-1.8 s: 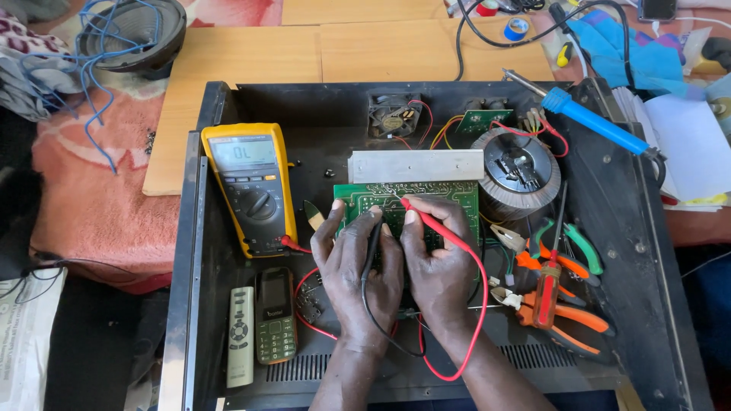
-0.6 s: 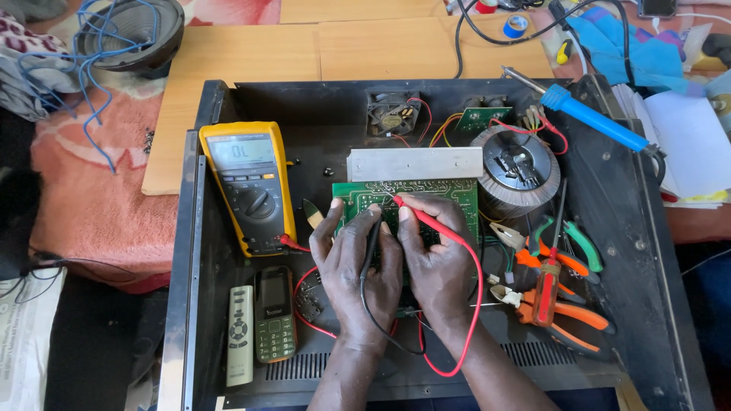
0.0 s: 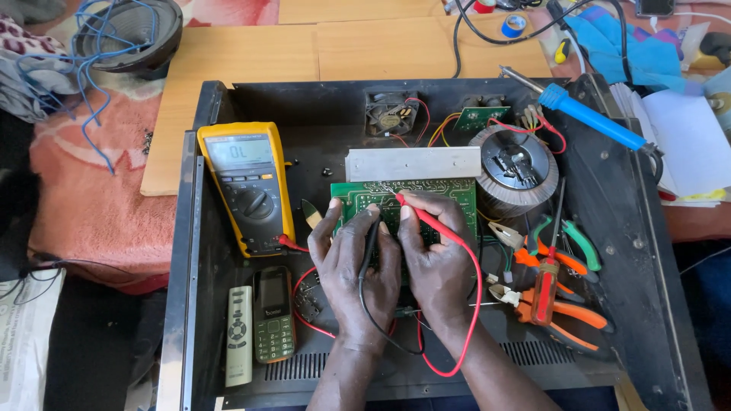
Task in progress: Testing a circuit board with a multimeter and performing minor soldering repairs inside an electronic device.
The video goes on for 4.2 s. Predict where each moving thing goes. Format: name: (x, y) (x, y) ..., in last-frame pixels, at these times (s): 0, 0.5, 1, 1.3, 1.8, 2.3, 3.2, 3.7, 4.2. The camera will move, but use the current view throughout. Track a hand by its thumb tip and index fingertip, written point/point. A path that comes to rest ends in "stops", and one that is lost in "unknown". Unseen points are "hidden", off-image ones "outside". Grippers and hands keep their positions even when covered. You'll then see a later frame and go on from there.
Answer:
red multimeter probe: (426, 217) (426, 217) (429, 217) (433, 224) (453, 247) (459, 257) (464, 277) (468, 263) (451, 260)
black multimeter probe: (371, 236) (372, 237) (370, 239) (370, 241) (374, 248) (379, 260) (390, 287) (383, 284) (378, 276)
left hand: (379, 230)/(376, 212) (379, 228)/(376, 213) (379, 230)/(374, 214) (375, 233)/(372, 218) (385, 241)/(379, 224) (388, 254)/(386, 235) (401, 276)/(400, 253) (390, 273)/(395, 256) (384, 268)/(381, 247)
right hand: (407, 209)/(407, 200) (408, 209)/(408, 200) (410, 208)/(408, 200) (415, 216)/(413, 209) (440, 242)/(436, 231) (448, 253)/(440, 243) (456, 272)/(451, 262) (456, 261)/(463, 256) (447, 261)/(448, 251)

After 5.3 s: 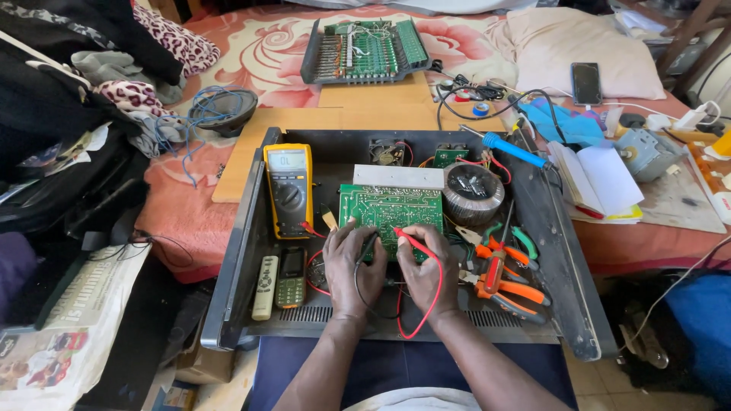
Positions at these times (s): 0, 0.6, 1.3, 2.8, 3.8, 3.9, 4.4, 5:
red multimeter probe: (413, 242) (418, 238) (444, 233) (419, 226) (420, 227) (422, 227) (433, 228) (453, 225)
black multimeter probe: (368, 247) (356, 242) (370, 243) (379, 235) (377, 233) (376, 234) (377, 237) (341, 234)
left hand: (378, 242)/(374, 233) (362, 238)/(360, 230) (376, 234)/(369, 231) (386, 228)/(385, 217) (384, 227)/(383, 217) (384, 227)/(383, 216) (380, 228)/(383, 213) (349, 219)/(342, 207)
right hand: (403, 241)/(404, 232) (409, 234)/(409, 229) (438, 227)/(436, 225) (418, 226)/(413, 216) (420, 229)/(415, 220) (421, 228)/(416, 217) (432, 229)/(427, 223) (437, 230)/(444, 211)

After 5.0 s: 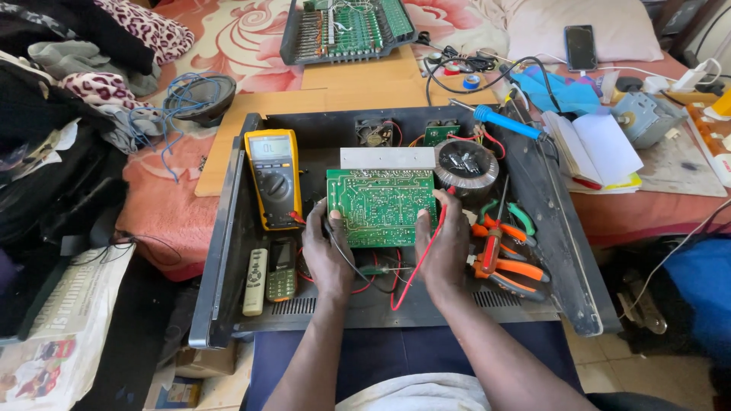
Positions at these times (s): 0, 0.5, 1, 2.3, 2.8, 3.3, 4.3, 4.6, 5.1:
red multimeter probe: (444, 208) (445, 202) (436, 204) (450, 203) (441, 213) (455, 202) (462, 239) stops
blue soldering iron: (499, 120) (499, 120) (499, 120) (499, 120) (499, 120) (499, 120) (495, 120) (494, 122) (489, 143)
left hand: (335, 208)/(327, 196) (335, 217)/(328, 207) (337, 215)/(325, 205) (374, 228)/(334, 196) stops
right hand: (428, 214)/(435, 194) (430, 209)/(436, 197) (426, 208)/(433, 196) (440, 208)/(445, 196) (447, 203)/(445, 183) (472, 198)/(473, 169) (511, 127)/(511, 135) (511, 124)/(506, 129) (514, 144)/(500, 149)

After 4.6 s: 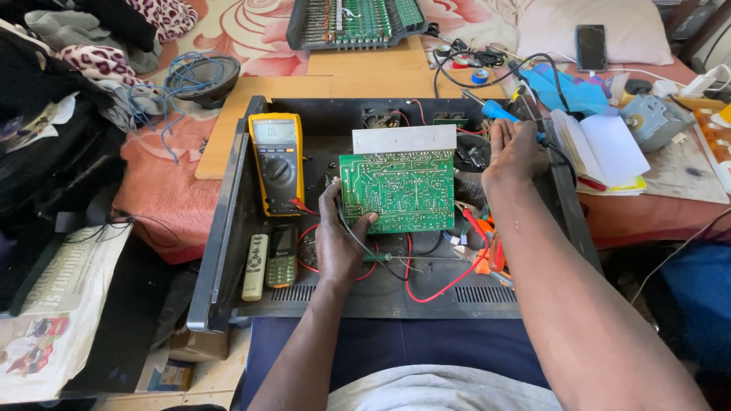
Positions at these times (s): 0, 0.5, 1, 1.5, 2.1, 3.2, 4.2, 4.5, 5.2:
blue soldering iron: (505, 116) (502, 136) (475, 202) (468, 205) (465, 204) (464, 204) (488, 192) (511, 150) (515, 120)
right hand: (522, 120)/(516, 125) (526, 139)/(511, 144) (495, 203)/(497, 207) (488, 208)/(489, 205) (487, 207)/(482, 206) (486, 207)/(482, 208) (513, 198)/(512, 194) (540, 166)/(529, 154) (534, 129)/(531, 127)

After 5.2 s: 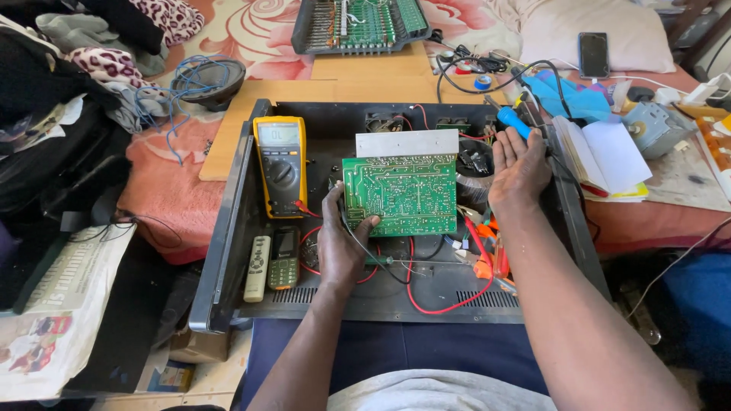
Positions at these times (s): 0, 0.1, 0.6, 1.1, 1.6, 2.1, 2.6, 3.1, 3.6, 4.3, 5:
red multimeter probe: (474, 234) (474, 234) (474, 234) (472, 231) (470, 229) (424, 189) (421, 201) (424, 208) (424, 212) stops
black multimeter probe: (343, 211) (341, 211) (342, 210) (341, 211) (341, 209) (342, 210) (347, 215) (357, 220) (373, 225) stops
left hand: (377, 216)/(340, 182) (378, 216)/(342, 181) (377, 216)/(341, 181) (377, 216)/(339, 182) (378, 216)/(340, 181) (378, 217)/(340, 179) (382, 218)/(347, 183) (365, 212)/(367, 195) (381, 216)/(383, 202) stops
right hand: (536, 134)/(533, 131) (537, 135)/(534, 135) (490, 171)/(487, 165) (436, 236)/(444, 235) (477, 236)/(473, 232) (438, 205)/(432, 170) (415, 197)/(415, 190) (421, 205)/(420, 200) (420, 210)/(418, 203) stops

